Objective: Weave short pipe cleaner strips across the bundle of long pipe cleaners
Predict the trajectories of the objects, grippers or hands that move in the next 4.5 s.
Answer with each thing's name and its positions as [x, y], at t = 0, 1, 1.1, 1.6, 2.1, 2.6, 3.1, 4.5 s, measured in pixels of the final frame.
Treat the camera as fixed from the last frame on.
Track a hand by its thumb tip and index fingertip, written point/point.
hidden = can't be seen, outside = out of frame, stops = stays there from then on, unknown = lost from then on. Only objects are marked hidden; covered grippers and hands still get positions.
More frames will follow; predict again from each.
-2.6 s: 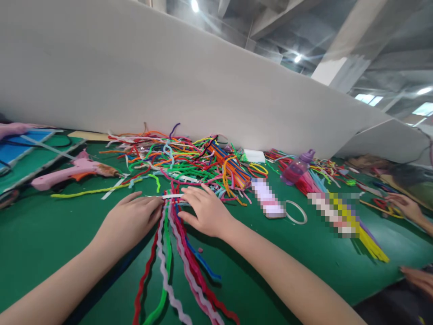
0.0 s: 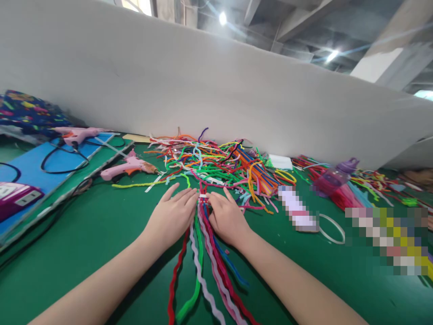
scissors with red and yellow handles: hidden hidden hidden [283, 175] [284, 155] [238, 183] [242, 186] [225, 188]
left hand: [196, 206]/[202, 198] [197, 205]/[198, 200] [197, 204]/[198, 200] [196, 205]/[197, 201] [196, 205]/[198, 202] [183, 185]/[183, 186] [192, 182]/[203, 183] [197, 181]/[203, 183]
right hand: [212, 211]/[205, 199] [286, 168]/[279, 165] [291, 174]/[284, 167] [283, 180]/[284, 176] [272, 157]/[274, 156] [231, 190]/[240, 181] [240, 198]/[247, 189] [227, 194]/[230, 191]

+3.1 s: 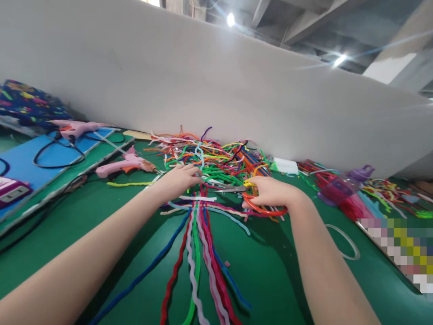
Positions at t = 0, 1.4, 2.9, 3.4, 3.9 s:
scissors with red and yellow handles: [246, 190] [227, 192] [225, 192] [226, 191] [231, 186]
left hand: [192, 183]/[204, 185] [197, 183]/[204, 185] [206, 176]/[207, 178] [205, 174]/[206, 177] [204, 172]/[205, 174]
right hand: [244, 204]/[251, 194] [229, 198]/[232, 196] [224, 198]/[230, 196] [226, 198]/[233, 195] [227, 190]/[234, 192]

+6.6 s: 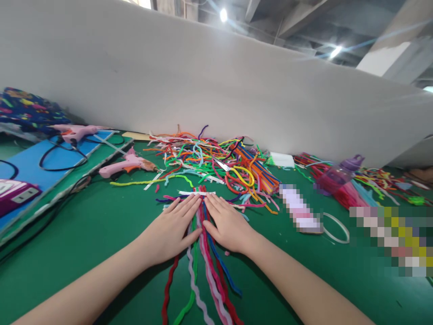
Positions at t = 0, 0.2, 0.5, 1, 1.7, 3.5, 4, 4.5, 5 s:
short cream pipe cleaner strip: hidden hidden hidden hidden [207, 139] [198, 195] [198, 200] [210, 197] [211, 197]
left hand: [201, 232]/[205, 202] [199, 228]/[208, 198] [203, 230]/[213, 207] [204, 245]/[216, 219] [204, 243]/[216, 218] unknown
right hand: [204, 222]/[203, 199] [204, 224]/[203, 199] [223, 194]/[212, 187] [214, 153]/[209, 152] [211, 141]/[209, 144] [211, 204]/[205, 201] [215, 203]/[205, 203] [220, 199]/[216, 198] [218, 200]/[221, 202]

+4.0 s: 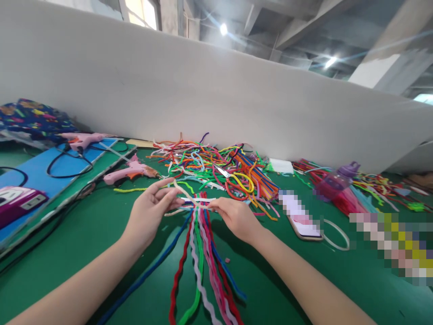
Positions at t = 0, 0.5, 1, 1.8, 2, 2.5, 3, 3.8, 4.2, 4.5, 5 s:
short cream pipe cleaner strip: [200, 206] [212, 203] [212, 203] [207, 205] [207, 204] [213, 201] [205, 217] [205, 213] [215, 207] [218, 210] [212, 213]
left hand: [180, 190]/[174, 181] [179, 189]/[181, 189] [179, 191]/[175, 192] [174, 185]/[171, 189] [172, 185]/[169, 189] [175, 187]/[173, 190] unknown
right hand: [216, 209]/[207, 209] [222, 206]/[217, 204] [220, 206]/[222, 208] [215, 211]/[213, 211] [218, 210]/[212, 209] [220, 204]/[221, 206] [203, 222]/[201, 216] [207, 213]/[203, 218] [220, 204]/[218, 209] [221, 205]/[220, 210] [217, 211]/[214, 212]

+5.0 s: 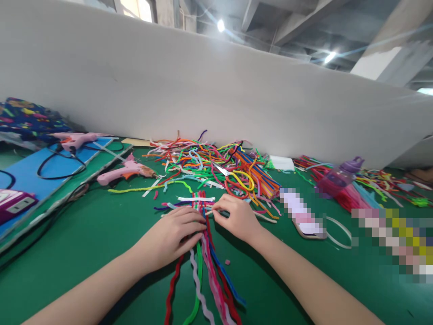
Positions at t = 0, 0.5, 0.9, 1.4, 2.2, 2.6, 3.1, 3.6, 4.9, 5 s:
short cream pipe cleaner strip: [211, 213] [210, 215] [210, 214] [213, 210] [259, 223] [257, 220] [255, 219] [252, 211] [248, 213] [248, 213]
right hand: [216, 211]/[213, 212] [215, 213]/[214, 216] [216, 213]/[216, 217] [218, 209]/[217, 212] [213, 215]/[213, 219] [212, 214]/[213, 218] [211, 214]/[211, 217] [212, 213]/[211, 215] [205, 220]/[202, 214] [205, 222]/[201, 215]

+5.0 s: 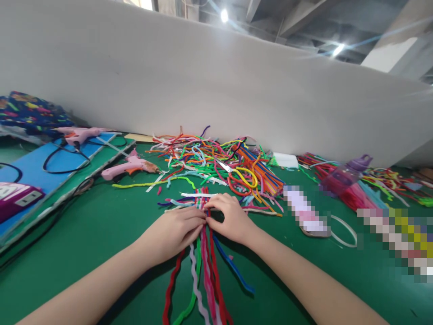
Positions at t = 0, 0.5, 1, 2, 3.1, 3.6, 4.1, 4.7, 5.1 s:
short cream pipe cleaner strip: [251, 210] [252, 210] [252, 210] [252, 208] [207, 210] stops
left hand: [202, 226]/[208, 227] [202, 225]/[204, 229] [204, 228]/[209, 229] [202, 234]/[214, 238] [199, 211]/[202, 208] [205, 210]/[204, 211] [202, 207]/[200, 211] [196, 206]/[194, 207] [199, 206]/[198, 207]

